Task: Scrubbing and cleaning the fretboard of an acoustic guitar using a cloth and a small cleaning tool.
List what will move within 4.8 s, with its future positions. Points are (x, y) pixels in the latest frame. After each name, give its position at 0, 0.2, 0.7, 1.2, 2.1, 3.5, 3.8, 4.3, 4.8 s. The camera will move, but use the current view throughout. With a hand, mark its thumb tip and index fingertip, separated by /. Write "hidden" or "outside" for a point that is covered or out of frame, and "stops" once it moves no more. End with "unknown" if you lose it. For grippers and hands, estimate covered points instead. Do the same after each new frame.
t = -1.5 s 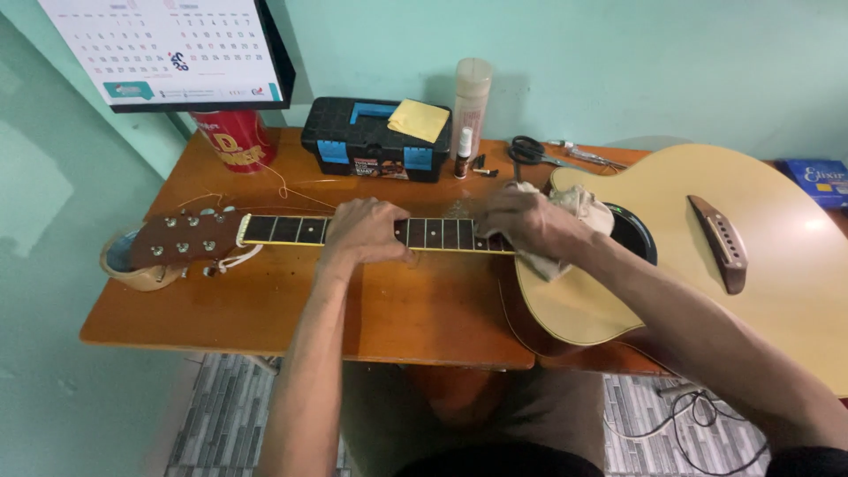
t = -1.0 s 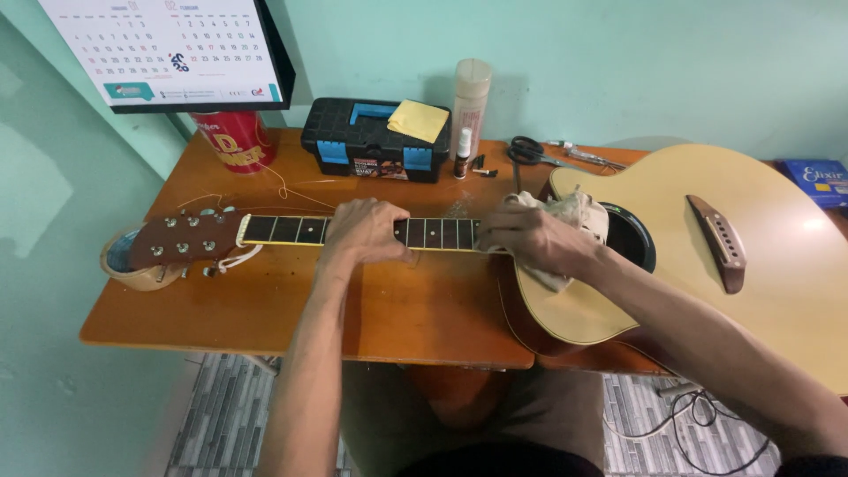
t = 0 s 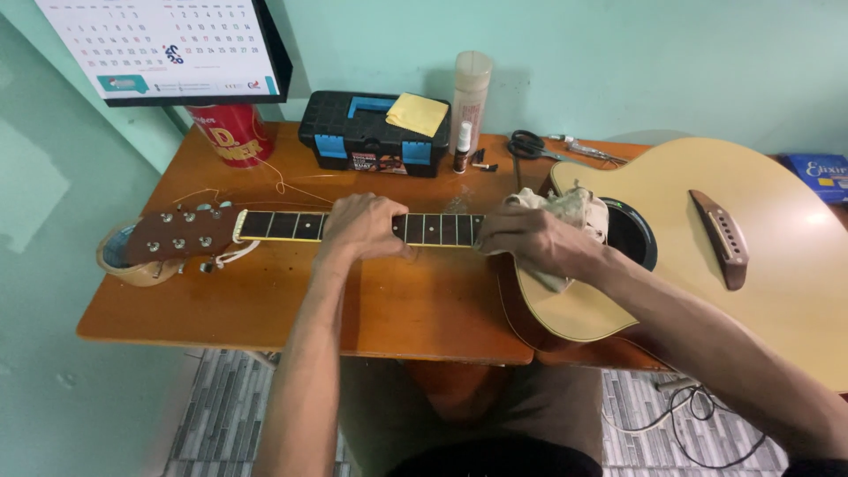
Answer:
left hand: (411, 253)/(395, 245) (417, 255)/(402, 234) (417, 254)/(402, 241) (419, 258)/(404, 237) (411, 252)/(399, 241) (414, 257)/(407, 229) (404, 249)/(403, 237) (394, 256)/(392, 203) (229, 266)/(214, 207)
right hand: (497, 236)/(487, 256) (495, 217)/(487, 236) (498, 218)/(486, 236) (492, 223)/(483, 242) (504, 246)/(483, 262) (502, 230)/(485, 243) (501, 228)/(486, 240) (502, 261)/(482, 246) (492, 252)/(476, 236)

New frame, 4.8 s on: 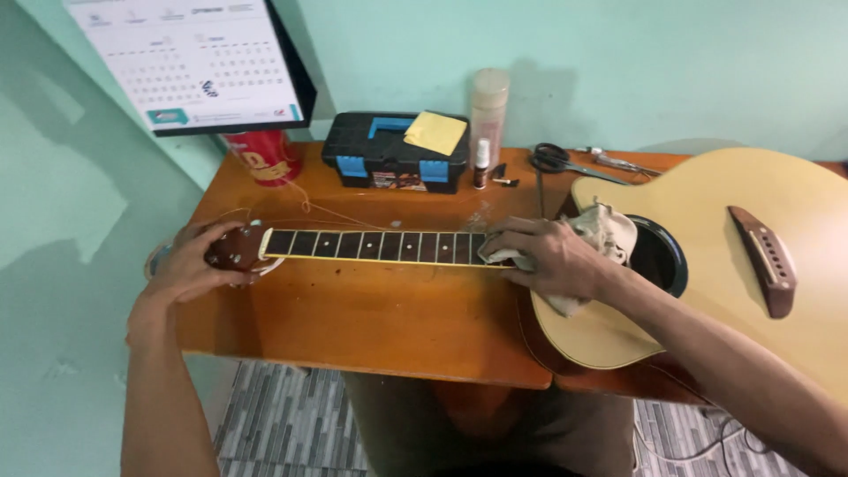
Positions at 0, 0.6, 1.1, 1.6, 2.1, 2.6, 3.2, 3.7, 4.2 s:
acoustic guitar: (644, 258) (733, 286) (786, 285) (788, 293) (785, 301) (771, 297) (776, 287) stops
beige cleaning cloth: (588, 246) (662, 269) (713, 266) (718, 273) (716, 283) (705, 281) (710, 273) (688, 272) (682, 270)
roll of brown tape: (156, 262) (156, 262) (156, 262) (156, 262) (225, 266) (269, 260) (293, 286) stops
left hand: (254, 281)/(242, 225) (295, 289)/(287, 231) (359, 294)/(344, 244) (357, 290)/(343, 236) (214, 264)/(202, 239) (238, 256)/(249, 243) (297, 253)/(293, 227) (394, 248)/(395, 228) (399, 243)/(372, 266)
right hand: (503, 270)/(486, 255) (570, 291)/(556, 276) (620, 298)/(611, 278) (634, 302)/(617, 282) (636, 309)/(618, 288) (628, 306)/(615, 294) (625, 291)/(607, 277) (597, 254)/(581, 244) (593, 278)/(567, 292)

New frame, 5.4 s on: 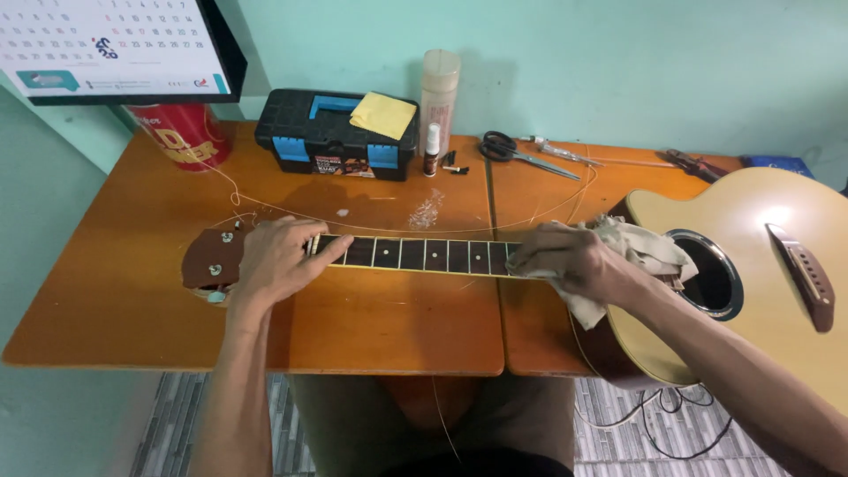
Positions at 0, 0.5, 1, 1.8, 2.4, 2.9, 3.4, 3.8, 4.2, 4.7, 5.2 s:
beige cleaning cloth: (617, 258) (623, 259) (624, 259) (685, 353) (589, 307) (581, 302) (577, 299) (577, 298) (584, 309) (590, 317) (577, 313)
left hand: (350, 240)/(315, 262) (347, 238)/(315, 263) (348, 238)/(315, 262) (346, 242)/(322, 245) (349, 237)/(312, 264) stops
right hand: (547, 265)/(517, 274) (541, 280)/(523, 287) (537, 278)/(531, 288) (603, 334)/(602, 335) (512, 274)/(514, 246) (512, 257)/(526, 244) (507, 247)/(519, 233) (505, 252)/(517, 248) (508, 269)/(517, 258) (509, 278)/(520, 268) (509, 265)/(517, 251)

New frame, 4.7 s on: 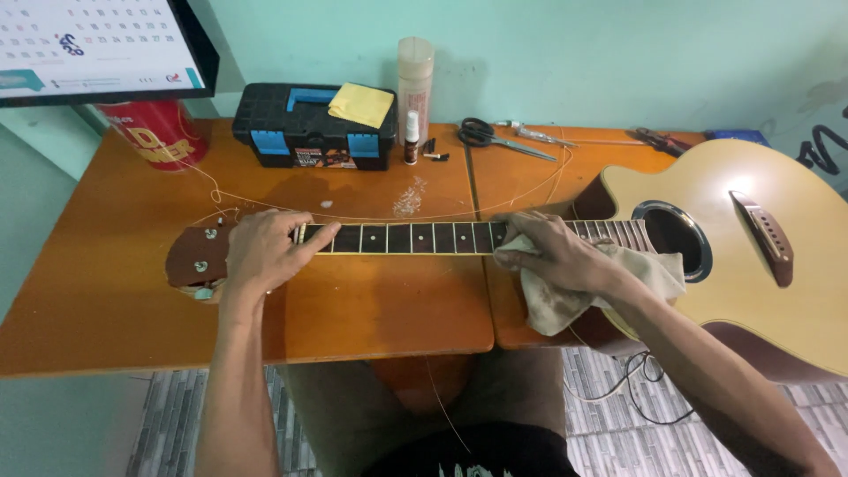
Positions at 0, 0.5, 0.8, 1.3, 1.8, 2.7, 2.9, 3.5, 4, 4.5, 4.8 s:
beige cleaning cloth: (575, 289) (563, 286) (546, 279) (564, 286) (573, 293) (535, 278) (535, 274) (531, 272) (529, 275) (541, 286) (531, 281)
right hand: (496, 258)/(506, 247) (495, 245)/(502, 231) (490, 235)/(501, 223) (494, 247)/(506, 234) (498, 257)/(507, 249) (492, 233)/(500, 219) (491, 230)/(500, 216) (490, 228)/(497, 215) (488, 225)/(499, 215) (495, 241)/(502, 228) (495, 227)/(503, 216)

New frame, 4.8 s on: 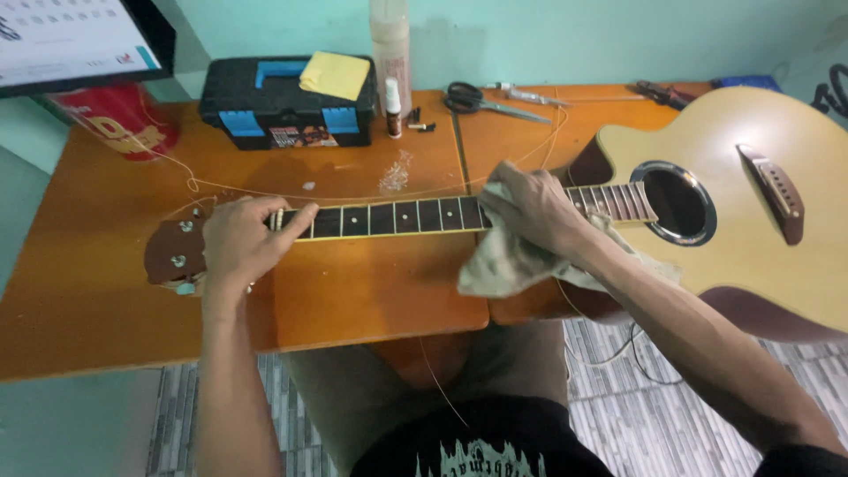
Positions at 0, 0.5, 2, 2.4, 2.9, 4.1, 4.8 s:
beige cleaning cloth: (525, 256) (521, 250) (545, 235) (539, 255) (530, 263) (517, 268) (517, 275)
right hand: (485, 202)/(493, 189) (480, 198)/(490, 183) (525, 186)/(524, 171) (481, 220)/(478, 201) (468, 227)/(474, 215) (470, 233)/(476, 219) (468, 240)/(476, 224)

